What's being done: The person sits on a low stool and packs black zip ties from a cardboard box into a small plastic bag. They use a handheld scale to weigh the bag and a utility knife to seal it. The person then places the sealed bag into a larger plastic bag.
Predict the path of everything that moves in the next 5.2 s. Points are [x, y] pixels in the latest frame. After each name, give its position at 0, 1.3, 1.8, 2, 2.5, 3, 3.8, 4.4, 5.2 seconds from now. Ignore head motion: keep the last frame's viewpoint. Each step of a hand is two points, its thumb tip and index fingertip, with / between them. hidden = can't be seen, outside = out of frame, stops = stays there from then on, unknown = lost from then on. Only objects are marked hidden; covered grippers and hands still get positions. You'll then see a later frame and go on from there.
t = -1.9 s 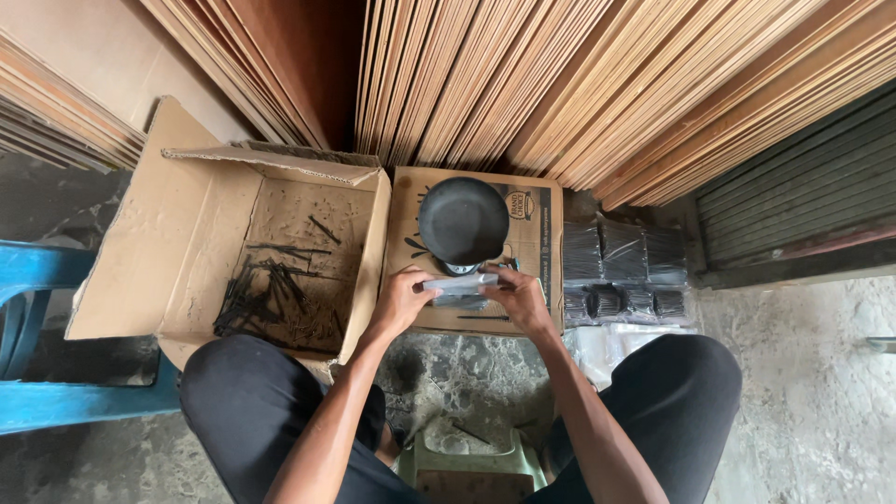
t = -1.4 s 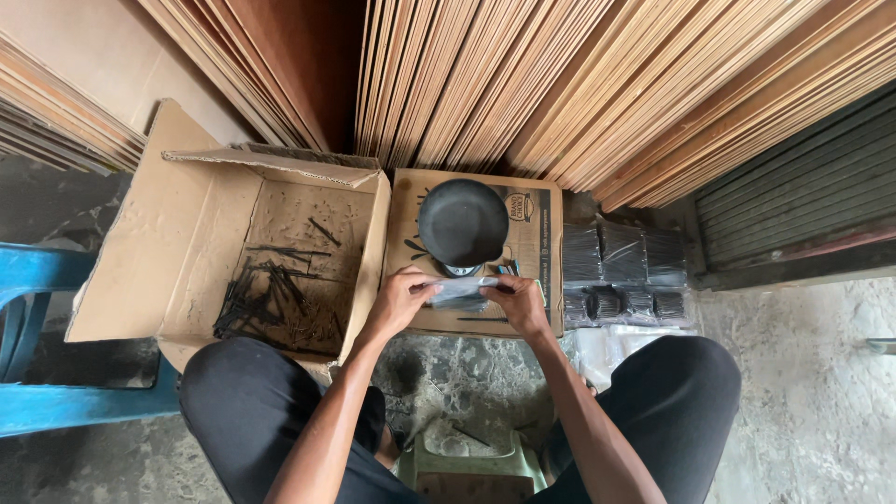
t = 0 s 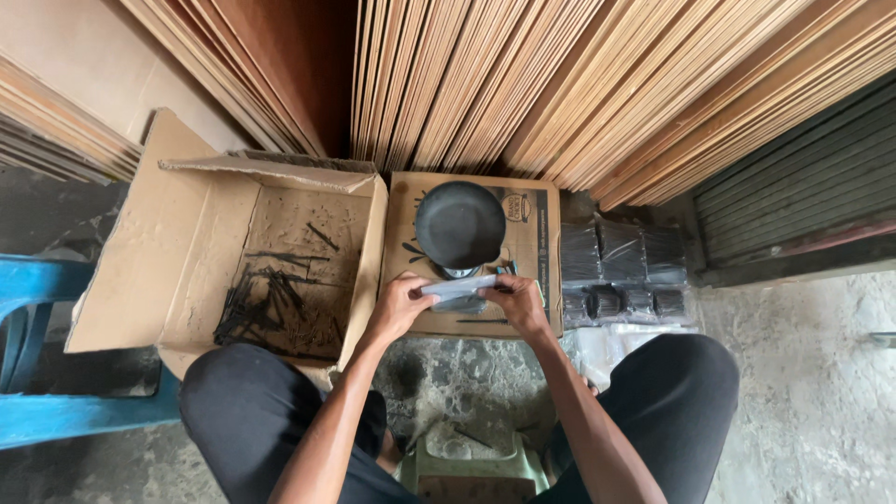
left hand: [436, 300]/[436, 285] [426, 306]/[442, 298] [426, 308]/[436, 304] [431, 302]/[437, 297] [432, 305]/[433, 301] [429, 304]/[428, 304] [424, 306]/[427, 304] [428, 303]/[440, 299] [429, 308]/[438, 308]

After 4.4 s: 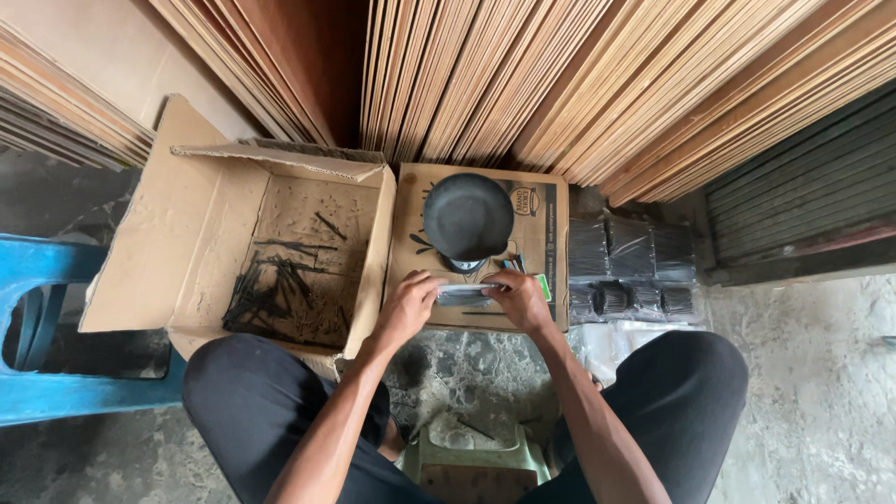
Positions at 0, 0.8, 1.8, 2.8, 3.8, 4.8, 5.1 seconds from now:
clear bag of black zip ties: [463, 294] [463, 294] [460, 294] [457, 293] [461, 290] [458, 290] [446, 297]
blue stapler: [514, 263] [514, 263] [514, 263] [514, 263] [514, 263] [516, 249] [444, 281]
right hand: [487, 292]/[482, 283] [488, 291]/[479, 282] [478, 293]/[479, 282] [477, 288]/[482, 283] [482, 289]/[482, 283] [518, 248]/[520, 251] [457, 288]/[454, 276]

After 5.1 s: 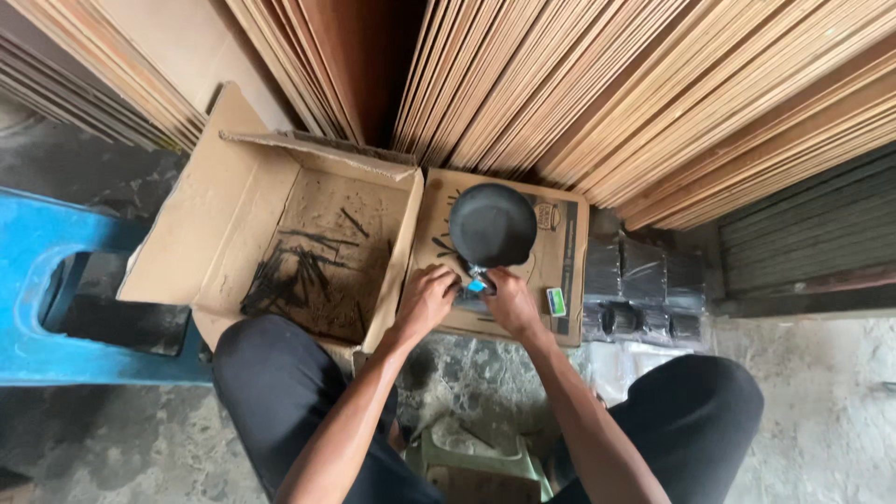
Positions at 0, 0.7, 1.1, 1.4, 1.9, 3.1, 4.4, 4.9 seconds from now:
blue stapler: [479, 283] [467, 291] [458, 291] [460, 290] [455, 289] [458, 290] [514, 292] [518, 290]
left hand: [460, 285]/[459, 287] [451, 289]/[455, 287] [447, 291]/[452, 287] [448, 292]/[453, 287] [449, 293]/[452, 288] [458, 304]/[461, 287] [479, 291]/[482, 285] [473, 286]/[478, 286]
right hand: [482, 293]/[479, 281] [467, 303]/[474, 262] [461, 303]/[465, 279] [464, 303]/[469, 287] [464, 299]/[466, 291] [464, 298]/[466, 289] [499, 298]/[509, 289] [503, 299]/[509, 292]

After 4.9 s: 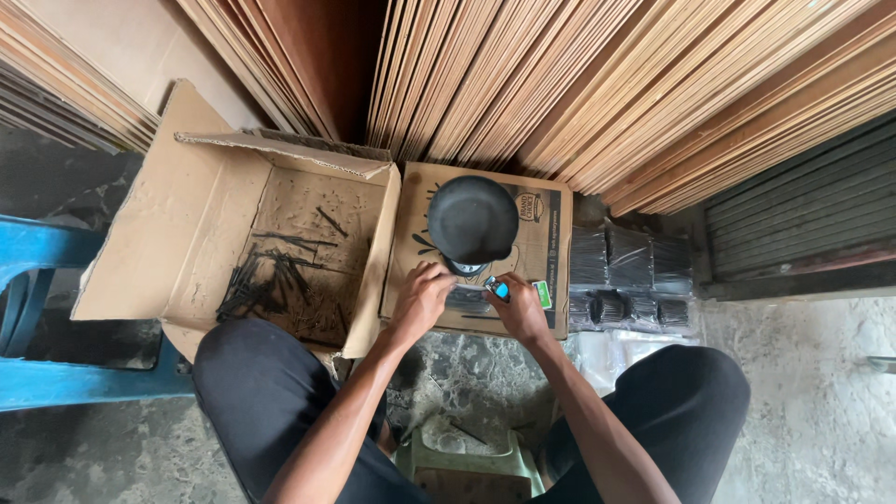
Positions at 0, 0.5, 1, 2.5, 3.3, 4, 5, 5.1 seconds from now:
blue stapler: [498, 288] [506, 282] [473, 284] [459, 289] [456, 293] [515, 282] [499, 287] [500, 287]
left hand: [452, 286]/[457, 285] [453, 289]/[457, 288] [457, 288]/[458, 287] [449, 289]/[453, 289] [457, 312]/[459, 293] [456, 306]/[458, 291] [469, 292]/[468, 296] [470, 292]/[470, 294]
right hand: [484, 298]/[490, 290] [484, 294]/[497, 283] [467, 301]/[472, 267] [462, 305]/[467, 291] [461, 301]/[465, 287] [487, 287]/[502, 284] [484, 298]/[487, 293] [483, 298]/[487, 292]

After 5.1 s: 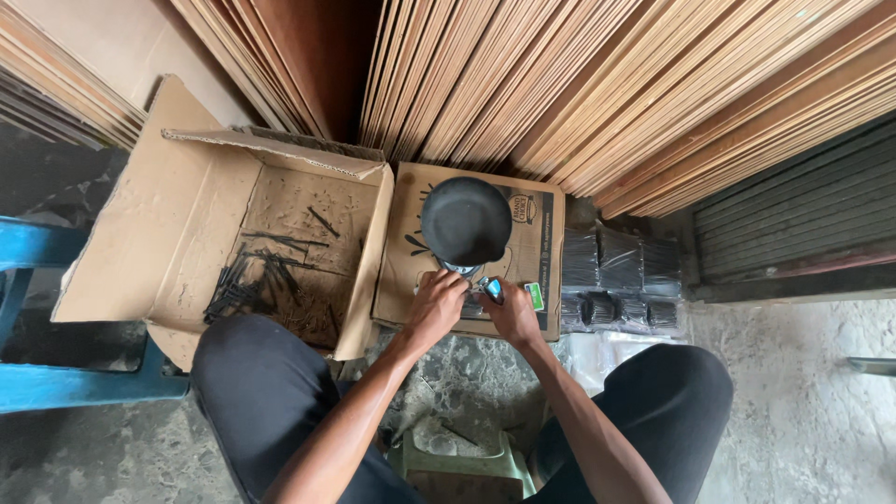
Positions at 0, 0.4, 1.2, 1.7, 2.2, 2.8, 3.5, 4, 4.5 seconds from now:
blue stapler: [494, 288] [506, 281] [484, 284] [469, 300] [450, 314] [445, 318] [453, 316] [514, 308] [537, 292]
left hand: [464, 293]/[464, 296] [466, 291]/[466, 296] [463, 291]/[466, 291] [464, 293]/[463, 296] [465, 298]/[465, 295] [459, 305]/[465, 290] [461, 319]/[467, 297] [458, 304]/[457, 292] [465, 300]/[461, 288]
right hand: [478, 300]/[481, 294] [498, 275]/[499, 284] [472, 295]/[487, 279] [475, 312]/[476, 283] [471, 309]/[475, 295] [473, 307]/[477, 299] [475, 316]/[478, 304] [503, 312]/[514, 306] [464, 316]/[477, 300]

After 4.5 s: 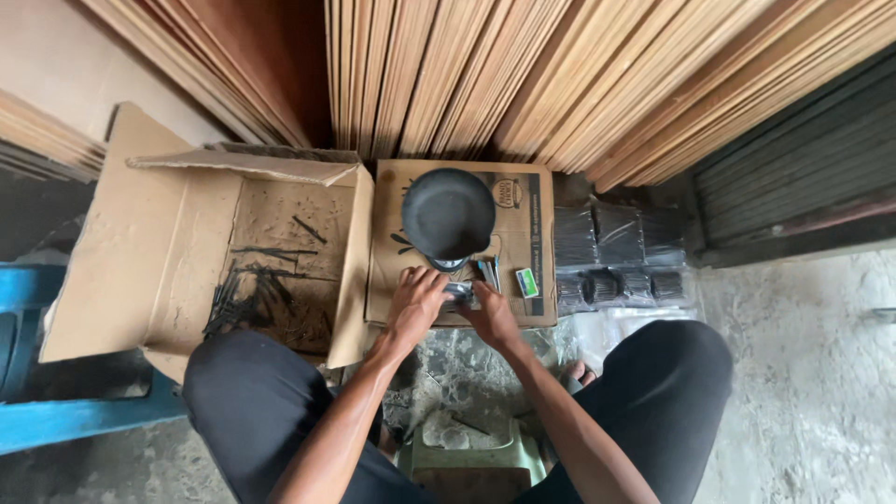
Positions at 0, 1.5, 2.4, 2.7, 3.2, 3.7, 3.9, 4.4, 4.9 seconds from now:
clear bag of black zip ties: [458, 295] [496, 331] [579, 255] [570, 201] [483, 175] [682, 283] stops
left hand: [451, 295]/[446, 283] [478, 314]/[464, 286] [561, 248]/[556, 226] [545, 189]/[540, 163] [438, 147]/[437, 136] [481, 249]/[485, 218] [481, 271]/[490, 253] [476, 322]/[481, 307] [428, 337]/[429, 316]
right hand: [455, 311]/[466, 293] [526, 304]/[519, 290] [593, 284]/[591, 280] [576, 224]/[587, 226] [488, 214]/[504, 201] [501, 230]/[508, 232] [537, 260]/[541, 261] [542, 328]/[548, 307] [530, 335]/[528, 307]

